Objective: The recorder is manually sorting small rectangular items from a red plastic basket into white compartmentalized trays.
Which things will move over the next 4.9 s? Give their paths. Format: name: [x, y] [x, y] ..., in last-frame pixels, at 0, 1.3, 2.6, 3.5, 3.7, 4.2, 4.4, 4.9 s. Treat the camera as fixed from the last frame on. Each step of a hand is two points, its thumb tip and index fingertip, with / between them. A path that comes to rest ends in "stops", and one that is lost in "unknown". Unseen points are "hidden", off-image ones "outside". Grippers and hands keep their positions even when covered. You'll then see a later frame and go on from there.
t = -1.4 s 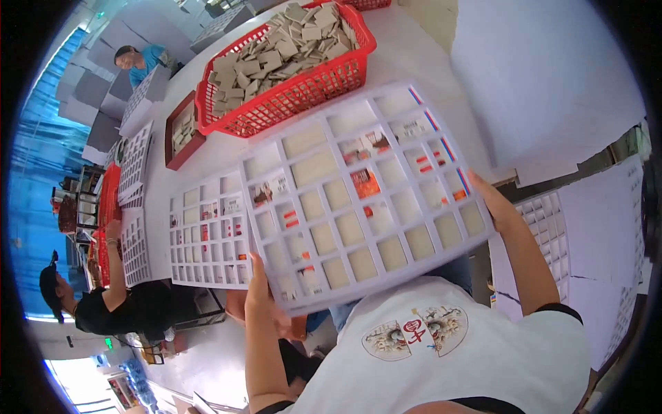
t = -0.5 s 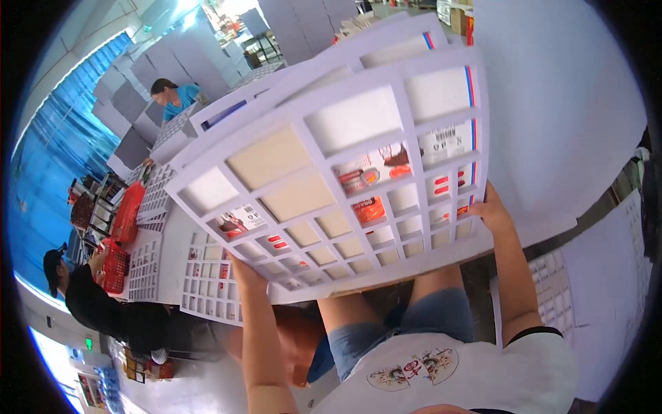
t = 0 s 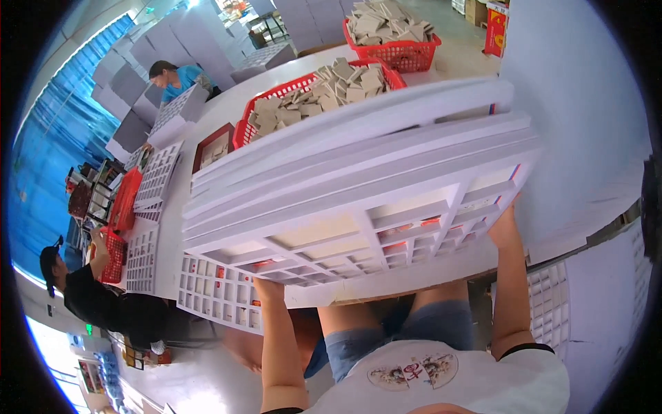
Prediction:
stack of white compartment trays: [357, 197] [365, 203] [392, 248] [545, 252] [560, 315] [524, 334] [519, 336] [515, 334]
left hand: [251, 260]/[259, 248] [258, 266]/[270, 254] [285, 285]/[308, 279] [458, 220]/[467, 202] [530, 262]/[536, 251] [525, 285]/[516, 294] [521, 284]/[511, 293] [516, 275]/[503, 278]
right hand: [513, 192]/[491, 181] [466, 231]/[468, 218] [508, 254]/[484, 260] [542, 380]/[554, 362] [531, 397]/[536, 385] [513, 395]/[513, 386] stops

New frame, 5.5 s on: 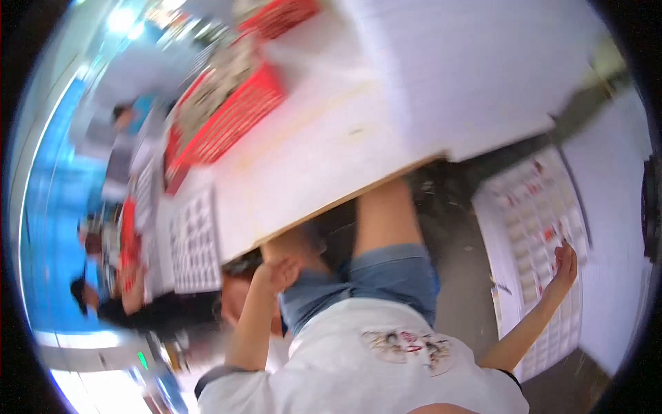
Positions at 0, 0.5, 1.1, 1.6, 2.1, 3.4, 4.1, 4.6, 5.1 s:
white compartment tray: [193, 243] [203, 252] [297, 183] stops
handful of grey cardboard squares: hidden hidden hidden [206, 77] [220, 70] [251, 175] [258, 177] stops
grey cardboard square: hidden hidden hidden hidden hidden hidden [254, 179] [276, 231] [285, 232]
grey cardboard square: hidden hidden hidden hidden hidden hidden [277, 149] [287, 217] [292, 223]
left hand: [284, 257]/[291, 258] [224, 290]/[226, 285] [247, 263]/[259, 268] [239, 239]/[226, 233] [239, 240]/[227, 235] [246, 225]/[238, 216] [262, 184]/[255, 171] [277, 231]/[275, 223] [295, 248]/[288, 231]
right hand: [568, 251]/[562, 243] [258, 254]/[267, 259] [346, 158]/[354, 148] [215, 74]/[216, 54] [229, 65]/[232, 55] [270, 172]/[272, 164] [283, 146]/[281, 137] [299, 209]/[298, 204] [308, 230]/[302, 221]

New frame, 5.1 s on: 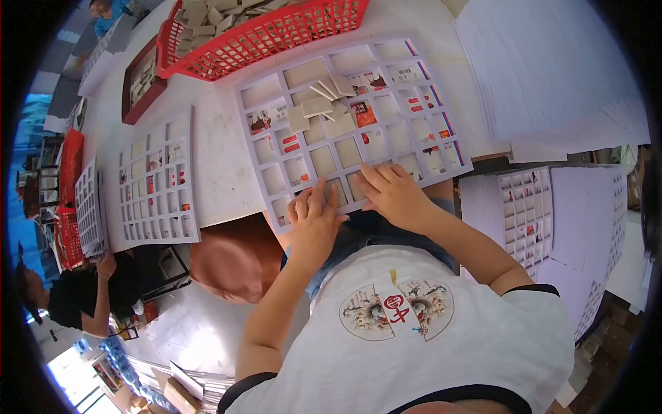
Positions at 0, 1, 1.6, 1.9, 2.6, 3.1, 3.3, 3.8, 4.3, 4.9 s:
grey cardboard square: hidden [343, 74] [389, 175] [389, 178] stops
grey cardboard square: hidden [373, 85] [409, 162] [410, 172] stops
grey cardboard square: hidden hidden hidden hidden [304, 105] [421, 156] [439, 166] stops
grey cardboard square: hidden hidden [326, 68] [326, 68] [321, 65] [449, 136] [456, 161] [454, 163] [455, 159] [457, 158]
left hand: [337, 214]/[334, 191] [338, 87]/[333, 76] [378, 177]/[384, 161] [377, 182]/[384, 167] [305, 110]/[293, 92] [404, 151]/[407, 140] [426, 159]/[428, 152] [423, 188]/[426, 170] [424, 214]/[433, 182] [428, 220]/[440, 187]
right hand: [368, 197]/[362, 183] [389, 91]/[384, 79] [416, 153]/[409, 148] [420, 172]/[414, 169] [324, 68]/[320, 54] [451, 127]/[447, 122] [455, 154]/[451, 149] [447, 188]/[452, 162] [441, 192]/[439, 167] [443, 191]/[440, 168]

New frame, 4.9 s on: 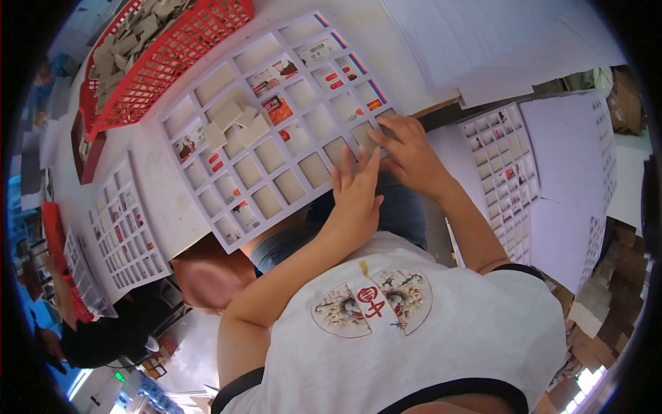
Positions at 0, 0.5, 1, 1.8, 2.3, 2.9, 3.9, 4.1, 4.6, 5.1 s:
white compartment tray: [126, 230] [126, 230] [126, 230] [123, 234] [130, 230] [252, 145] [273, 134] stops
handful of grey cardboard squares: [235, 123] [235, 123] [235, 123] [245, 129] [263, 86] [419, 48] [287, 125] [287, 125] [287, 125] [298, 114]
grey cardboard square: hidden hidden hidden hidden hidden hidden [284, 223] [286, 223] [277, 210] [269, 216]
grey cardboard square: hidden hidden hidden hidden hidden hidden [283, 185] [303, 201] [295, 198] [291, 200]
left hand: [375, 198]/[377, 159] [350, 185]/[348, 156] [219, 204]/[204, 191] [156, 259]/[153, 255] [154, 288]/[156, 273] [335, 216]/[328, 198] [279, 223]/[271, 218] [293, 236]/[279, 218] [291, 232]/[271, 203] [274, 125]/[269, 106]
right hand: [386, 161]/[374, 137] [384, 165]/[366, 141] [338, 123]/[324, 97] [264, 123]/[246, 113] [270, 78]/[260, 63] [420, 39]/[404, 13] [302, 187]/[288, 174] [312, 199]/[299, 188] [311, 198]/[298, 191] [316, 109]/[316, 94]

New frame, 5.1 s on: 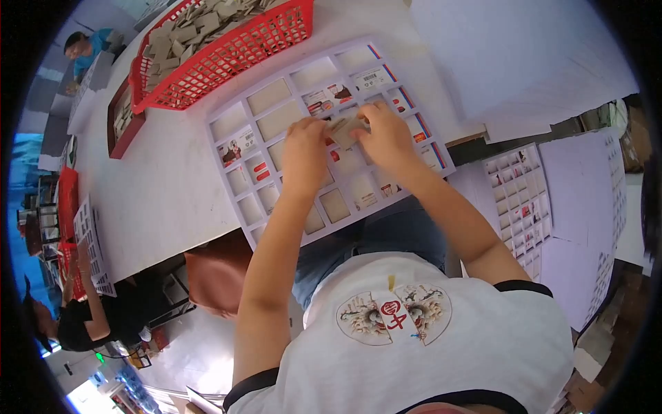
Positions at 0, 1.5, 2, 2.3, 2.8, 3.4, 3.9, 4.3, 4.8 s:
grey cardboard square: hidden hidden [321, 115] [321, 115] [329, 99] [431, 167] hidden hidden hidden
grey cardboard square: hidden hidden hidden hidden hidden [222, 10] [393, 150] [375, 176] [404, 178]
grey cardboard square: hidden hidden hidden hidden hidden hidden hidden [336, 187] [365, 235]
left hand: [323, 136]/[322, 118] [216, 33]/[207, 25] [226, 28]/[233, 19] [244, 35]/[247, 30] [227, 36]/[232, 30] [207, 5]/outside [385, 142]/[379, 125] [339, 175]/[335, 156] [358, 242]/[359, 239]
right hand: [361, 129]/[364, 115] [352, 129]/[350, 116] [387, 184]/[381, 179] [388, 185]/[378, 177] [340, 113]/[329, 102] [429, 184]/[426, 164] [415, 153]/[410, 125] [398, 170]/[392, 151] [408, 172]/[406, 162]

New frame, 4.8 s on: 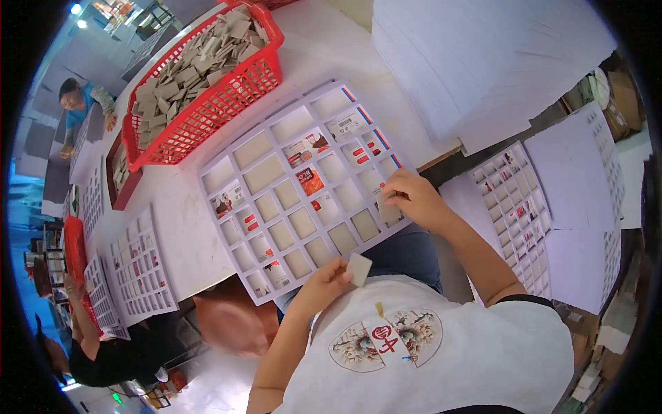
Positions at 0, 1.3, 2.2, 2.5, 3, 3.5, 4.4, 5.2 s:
white compartment tray: [140, 269] [140, 269] [140, 269] [140, 269] [140, 269] [142, 273] [192, 276] [290, 191]
grey cardboard square: [358, 269] [244, 264] [175, 307] [169, 316] [188, 331] [188, 330] [198, 359] [251, 277]
left hand: [352, 276]/[353, 274] [245, 275]/[240, 266] [180, 313]/[182, 309] [175, 319]/[172, 317] [193, 335]/[192, 328] [192, 331]/[189, 322] [205, 353]/[200, 343] [246, 281]/[245, 275]
right hand: [390, 206]/[387, 196] [411, 183]/[414, 160] [292, 196]/[286, 180] [196, 266]/[197, 254] [192, 283]/[180, 270] [188, 279]/[175, 270] [248, 256]/[228, 211] [388, 153]/[390, 117]

